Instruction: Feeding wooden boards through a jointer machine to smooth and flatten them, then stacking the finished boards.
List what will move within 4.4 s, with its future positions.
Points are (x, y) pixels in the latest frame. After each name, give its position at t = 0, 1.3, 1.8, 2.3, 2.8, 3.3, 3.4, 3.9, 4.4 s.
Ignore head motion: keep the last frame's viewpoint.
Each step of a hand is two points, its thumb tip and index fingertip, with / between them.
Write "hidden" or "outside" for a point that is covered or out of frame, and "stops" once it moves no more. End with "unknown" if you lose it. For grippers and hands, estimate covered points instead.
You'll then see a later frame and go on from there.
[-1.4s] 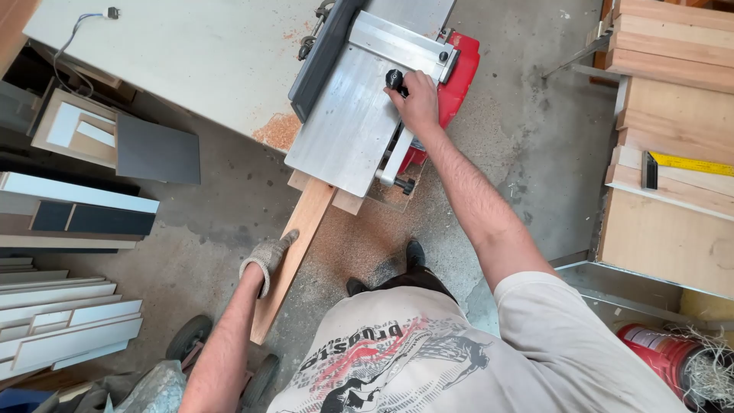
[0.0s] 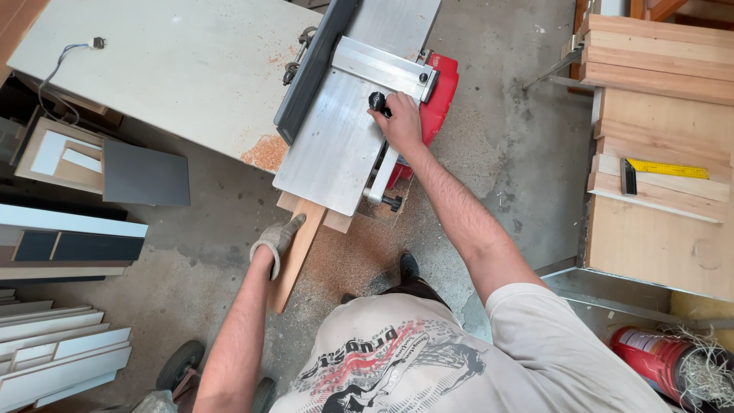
pale wooden board with a knot: (303, 235) (304, 225) (305, 215) (307, 208) (369, 64) outside stops
left hand: (305, 214)/(290, 228) (292, 234)/(294, 244) (296, 221)/(299, 226) (293, 215)/(299, 213) (377, 148)/(365, 140) (399, 121)/(378, 113) (401, 120)/(380, 109) (408, 115)/(385, 104) (403, 94)/(389, 108)
right hand: (369, 114)/(387, 111) (369, 113)/(386, 111) (368, 114)/(386, 112) (369, 115)/(387, 112) (372, 115)/(388, 111) (412, 139)/(411, 127) (425, 156)/(426, 147) (470, 114)/(469, 116) outside

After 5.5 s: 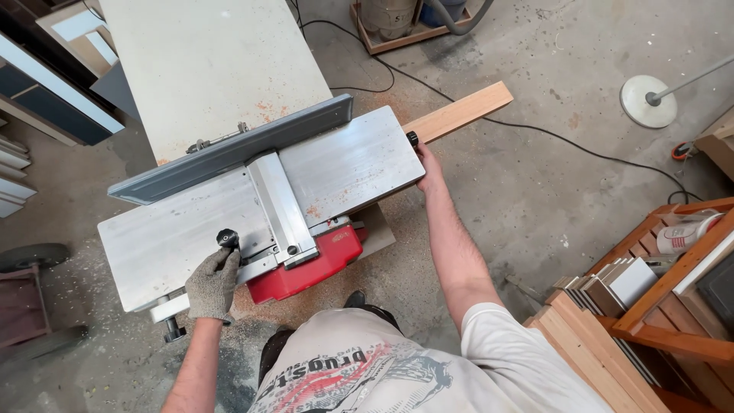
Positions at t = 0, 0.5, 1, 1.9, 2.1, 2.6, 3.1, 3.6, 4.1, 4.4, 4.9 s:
pale wooden board with a knot: (453, 115) (462, 117) (493, 135) (540, 291) (467, 345) outside outside outside outside stops
left hand: (235, 254)/(228, 251) (235, 255)/(229, 252) (234, 253)/(228, 249) (294, 344)/(290, 337) (300, 404)/(312, 380) outside outside outside outside outside outside
right hand: (416, 143)/(411, 149) (429, 136)/(433, 142) (483, 140)/(484, 142) (500, 313)/(513, 321) (439, 368)/(452, 379) outside outside outside outside outside outside

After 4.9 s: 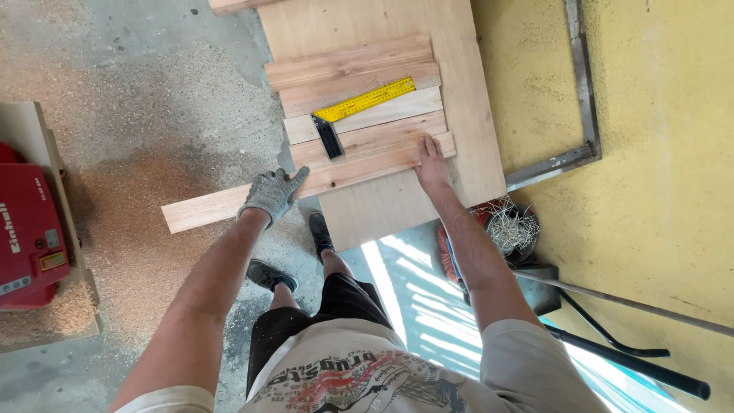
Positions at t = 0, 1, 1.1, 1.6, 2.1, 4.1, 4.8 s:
pale wooden board with a knot: (312, 180) (316, 181) (315, 181) (314, 182) (372, 179) (390, 171) (390, 171)
orange-toned wooden board: (235, 5) (235, 5) (235, 5) (235, 5) (235, 5) outside outside
left hand: (293, 198)/(306, 167) (296, 197)/(310, 168) (296, 197)/(309, 167) (272, 211)/(264, 176) (316, 215)/(304, 185) unknown
right hand: (414, 167)/(422, 139) (413, 168)/(423, 139) (411, 167)/(423, 138) (414, 170)/(421, 140) (388, 192)/(386, 169) outside/(242, 5) outside/(257, 11)

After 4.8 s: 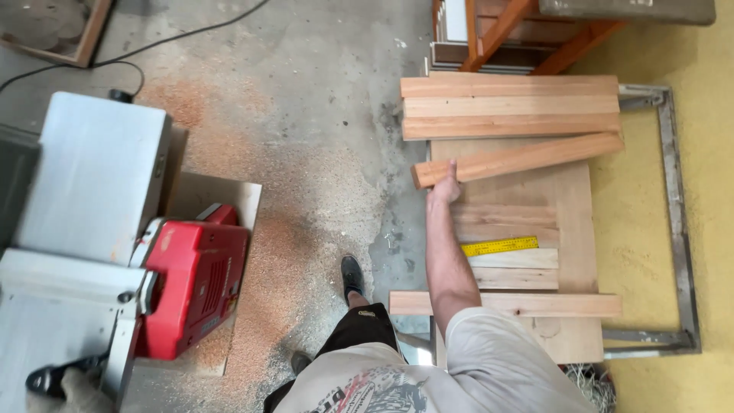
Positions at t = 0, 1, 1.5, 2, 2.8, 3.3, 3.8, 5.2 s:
orange-toned wooden board: (518, 159) outside outside outside outside outside outside outside
black crank handle with knob: (55, 377) outside outside outside outside outside outside outside
left hand: (67, 374)/(45, 375) outside outside outside outside outside outside outside
right hand: (453, 161)/(455, 171) outside outside outside (83, 385)/(76, 373) outside/(57, 394) outside/(50, 407) outside/(64, 404)

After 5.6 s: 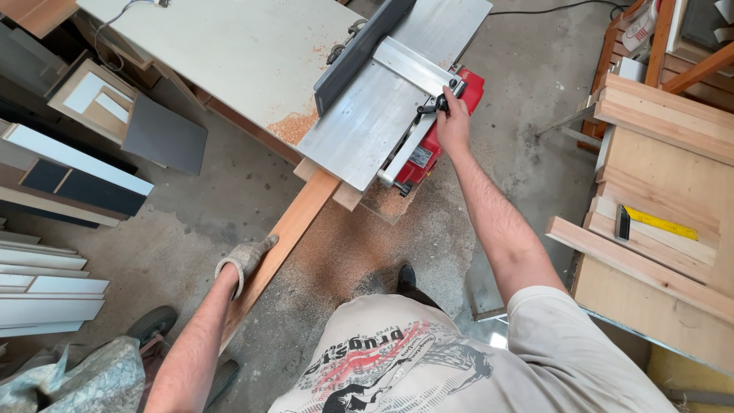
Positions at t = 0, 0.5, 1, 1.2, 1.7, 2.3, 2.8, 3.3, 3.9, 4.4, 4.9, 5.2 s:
orange-toned wooden board: (289, 233) (298, 222) (308, 214) (309, 210) (310, 205) (310, 207) (306, 205) (307, 202) (313, 190) (311, 181) (313, 174) outside
black crank handle with knob: (437, 104) (435, 99) (436, 97) (436, 95) (433, 92) (425, 89) (426, 89) (425, 90) (428, 90) (436, 111) (414, 121) (421, 120)
left hand: (285, 240)/(269, 256) (296, 225)/(280, 241) (311, 211)/(293, 228) (313, 203)/(296, 221) (317, 196)/(300, 214) (326, 176)/(309, 191) (268, 250)/(248, 263) (277, 248)/(282, 244) (308, 209)/(307, 209) (313, 189)/(312, 190) (323, 175)/(320, 173) (321, 164)/(313, 160)
right hand: (442, 116)/(445, 90) (440, 104)/(436, 80) (441, 104)/(434, 80) (440, 103)/(434, 80) (437, 102)/(430, 79) (420, 100)/(421, 73) (419, 99)/(423, 74) (419, 98)/(423, 74) (422, 98)/(425, 73) (428, 118)/(435, 104) (409, 129)/(411, 110) (417, 129)/(420, 102)

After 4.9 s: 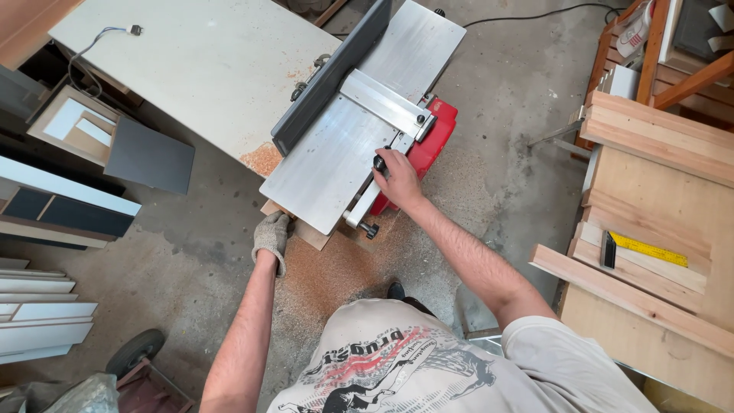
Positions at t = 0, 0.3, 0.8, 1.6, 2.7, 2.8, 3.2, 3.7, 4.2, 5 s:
orange-toned wooden board: (283, 212) (460, 7) (460, 7) outside outside outside outside outside outside (627, 30)
left hand: (290, 216)/(288, 212) (282, 211)/(276, 205) (399, 162)/(387, 153) (401, 160)/(385, 164) (399, 165)/(385, 166) (403, 163)/(387, 165) (402, 165)/(388, 162) (392, 170)/(380, 170) (391, 170)/(380, 169) (403, 159)/(389, 155)
right hand: (375, 171)/(376, 152) (382, 172)/(383, 146) (408, 160)/(398, 138) (458, 21)/(456, 30) outside/(469, 3) outside/(471, 2) outside (467, 3)/(461, 13) outside (670, 14)/(670, 12)

